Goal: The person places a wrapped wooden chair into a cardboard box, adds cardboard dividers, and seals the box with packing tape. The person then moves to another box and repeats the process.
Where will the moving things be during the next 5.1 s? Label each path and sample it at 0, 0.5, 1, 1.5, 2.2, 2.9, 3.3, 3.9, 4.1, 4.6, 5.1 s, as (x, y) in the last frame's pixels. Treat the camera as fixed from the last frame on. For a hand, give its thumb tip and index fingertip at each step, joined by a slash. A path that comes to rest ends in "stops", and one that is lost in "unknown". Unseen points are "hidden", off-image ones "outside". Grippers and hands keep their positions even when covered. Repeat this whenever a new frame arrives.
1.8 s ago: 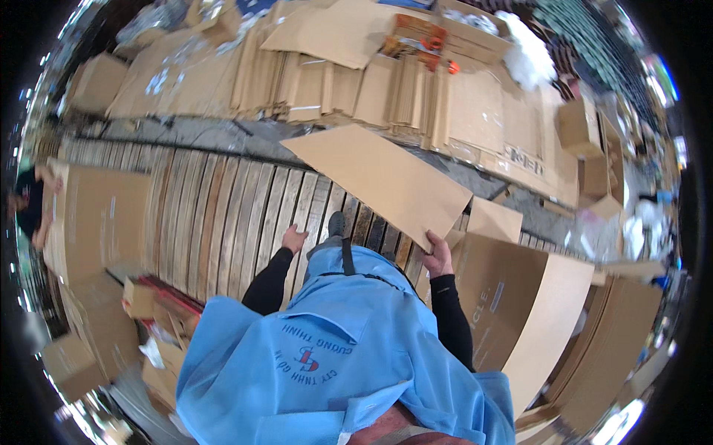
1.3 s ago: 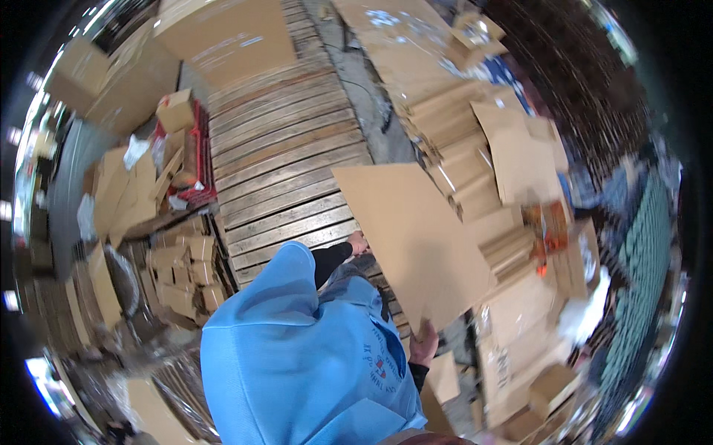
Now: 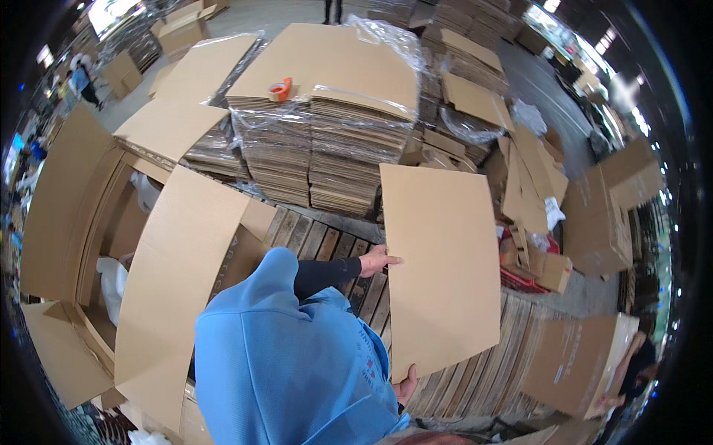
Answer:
flat cardboard sheet: (442, 267) (421, 135) (378, 78) (312, 71) (207, 49) (189, 72) (189, 72) hidden hidden hidden hidden
large printed cardboard box: (139, 261) (139, 261) (139, 261) (139, 261) (139, 261) (139, 261) (139, 261) (139, 261) (139, 261) (151, 298) (144, 330)
left hand: (401, 259)/(403, 251) (357, 147)/(355, 148) (175, 167)/(158, 174) (177, 179)/(169, 192) (189, 187)/(186, 197) (192, 182)/(185, 188) (190, 166)/(182, 172) (342, 337)/(347, 339) (375, 379)/(381, 383) (348, 371)/(356, 371) (362, 418)/(370, 419)
right hand: (414, 366)/(411, 355) (434, 253)/(427, 244) (414, 150)/(407, 148) (356, 105)/(347, 105) (203, 58)/(198, 63) (274, 106)/(274, 107) (238, 120)/(231, 120) (171, 200)/(162, 190) (138, 260)/(132, 243) (120, 331)/(118, 313) (119, 356)/(116, 340)

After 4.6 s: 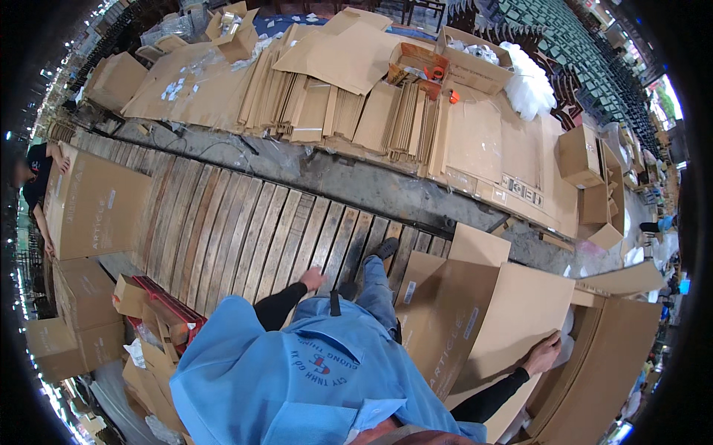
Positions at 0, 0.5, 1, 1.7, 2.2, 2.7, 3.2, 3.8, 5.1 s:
large printed cardboard box: (524, 339) (534, 325) hidden hidden (435, 430) stops
left hand: (327, 277)/(318, 270) (308, 215)/(300, 209) (351, 184)/(345, 179) (333, 210)/(327, 208) (329, 218)/(325, 218) (231, 278)/(229, 281) (318, 314)/(326, 321) (279, 334)/(287, 335) outside
right hand: (559, 329)/(559, 334) (568, 303)/(567, 310) (523, 214)/(535, 212) (445, 153)/(453, 145) (392, 147)/(398, 135) (299, 144)/(302, 131) (212, 197)/(215, 195) (205, 251)/(208, 250) (170, 346)/(173, 344)

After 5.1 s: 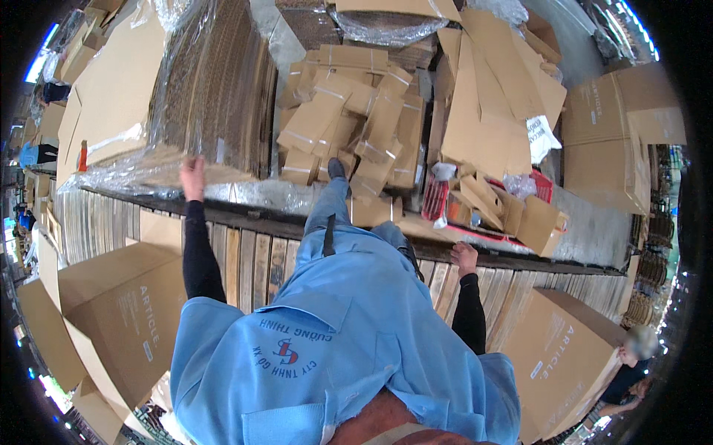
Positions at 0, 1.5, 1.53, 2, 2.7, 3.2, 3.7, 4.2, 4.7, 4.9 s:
flat cardboard sheet: (396, 7) outside outside outside outside (124, 72) (55, 181) (48, 335) (96, 386) (101, 382)
left hand: (199, 158)/(197, 159) (126, 131)/(111, 137) (127, 130)/(111, 136) (132, 124)/(117, 129) (193, 119)/(183, 127) (389, 291)/(396, 300) (195, 367)/(185, 371) (104, 379)/(113, 385) (149, 444)/outside (145, 433)/(150, 439)
right hand: (458, 243)/(456, 238) (362, 14)/(359, 18) (361, 13)/(358, 16) outside outside/(186, 4) (169, 69)/(170, 70) (86, 189)/(83, 191) (81, 340)/(75, 333) (58, 278)/(58, 272) (69, 290)/(65, 279)

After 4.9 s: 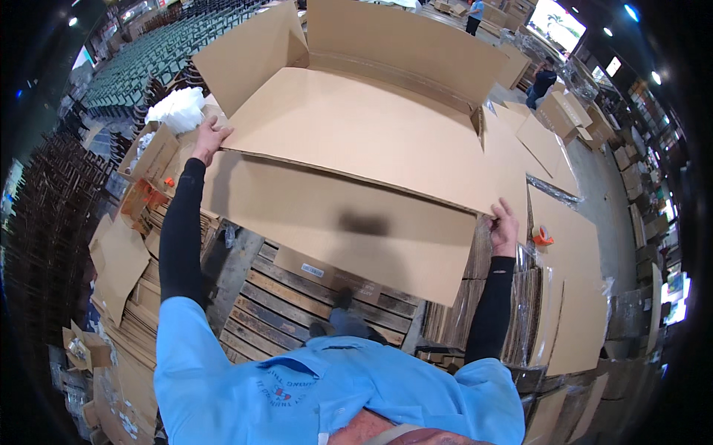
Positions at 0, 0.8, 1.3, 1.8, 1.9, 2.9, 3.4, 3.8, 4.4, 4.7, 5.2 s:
flat cardboard sheet: (362, 136) (357, 121) (347, 128) (353, 122) (355, 125) (372, 134) (360, 142) stops
large printed cardboard box: (356, 184) (356, 184) (356, 184) (356, 184) (356, 184) (356, 184) (356, 184) (356, 184) (356, 184) (356, 184) (338, 170)
orange packing tape dispenser: (541, 237) (541, 237) (541, 237) (541, 237) (541, 237) (541, 237) (541, 237) (536, 246) (501, 250) (495, 229) (472, 166)
left hand: (235, 129)/(217, 119) (279, 119)/(271, 111) (275, 123)/(264, 110) (277, 128)/(268, 116) (279, 128)/(271, 118) (303, 160)/(300, 142) (447, 244)/(450, 209) (441, 248)/(446, 222) (441, 256)/(448, 240) (454, 253)/(457, 237) (207, 132)/(175, 131)
right hand: (496, 210)/(501, 201) (471, 202)/(486, 194) (487, 216)/(497, 213) (484, 211)/(493, 208) (480, 210)/(489, 207) (423, 204)/(447, 183) (529, 214)/(538, 211) (538, 240)/(532, 252) (499, 252)/(494, 243) (497, 227)/(489, 216) (464, 163)/(463, 150)

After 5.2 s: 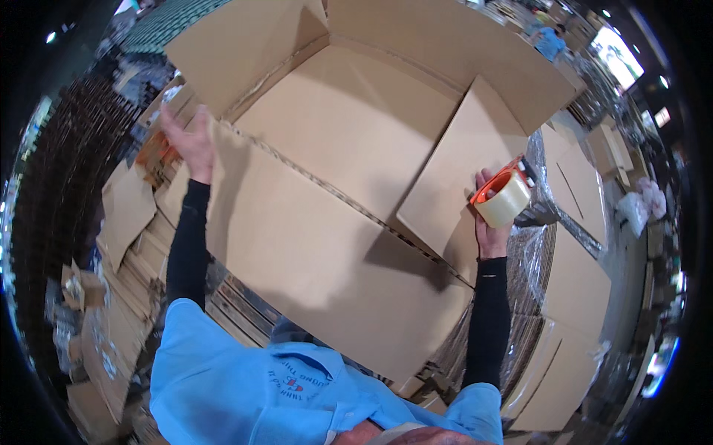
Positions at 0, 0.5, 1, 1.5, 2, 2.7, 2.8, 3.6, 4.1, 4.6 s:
large printed cardboard box: (351, 161) (371, 173) (368, 175) (373, 170) (379, 157) (383, 136) (380, 135) (368, 155) (389, 133) (372, 166)
orange packing tape dispenser: (502, 195) (488, 199) (482, 188) (479, 191) (469, 191) (480, 176) (494, 141) (400, 187) stops
left hand: (200, 106)/(169, 103) (286, 172)/(291, 145) (211, 145)/(226, 142) (200, 147)/(210, 140) (217, 125)/(233, 135) (234, 89)/(233, 62) (267, 92)/(261, 74) (315, 117)/(319, 97) outside (356, 67)/(369, 61)
right hand: (494, 190)/(497, 172) (490, 197)/(486, 190) (483, 193)/(486, 185) (477, 196)/(481, 188) (475, 203)/(474, 196) (479, 194)/(464, 193) (498, 163)/(482, 165) (439, 204)/(473, 201) (493, 206)/(498, 227) (541, 209)/(532, 214)

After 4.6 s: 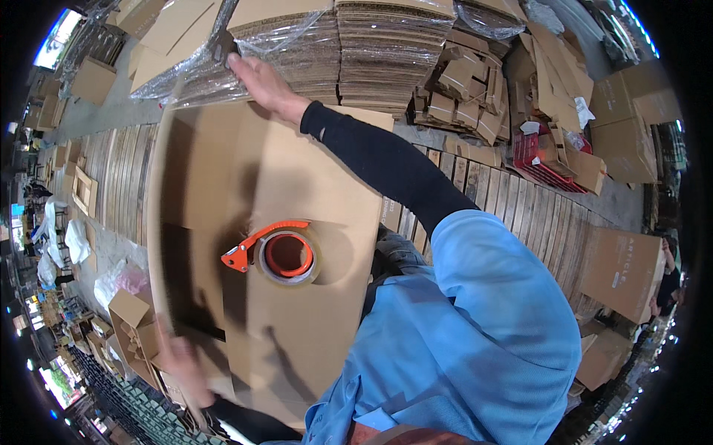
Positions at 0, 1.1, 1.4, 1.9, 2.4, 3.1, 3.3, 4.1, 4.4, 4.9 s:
large printed cardboard box: (256, 256) (258, 307) (262, 298) (263, 283) (272, 276) (273, 290) (272, 291) (275, 274) (282, 264) (267, 286)
orange packing tape dispenser: (281, 254) (281, 254) (281, 254) (281, 254) (306, 268) (197, 332) (125, 304) (260, 349) (375, 354) (423, 341)
left hand: (180, 333)/(165, 321) (243, 417)/(245, 402) (240, 390)/(247, 379) (161, 286)/(158, 296) (164, 262)/(168, 263) (169, 257)/(169, 252) (168, 258)/(168, 253) (184, 217)/(182, 214) (196, 227)/(181, 227) (415, 292)/(392, 273)
right hand: (224, 64)/(232, 68) (221, 107)/(223, 71) (223, 109)/(223, 74) (220, 116)/(222, 81) (335, 206)/(306, 178) (209, 241)/(191, 209) (118, 251)/(102, 234) (276, 276)/(267, 265) (424, 312)/(396, 304) (455, 322)/(432, 316)

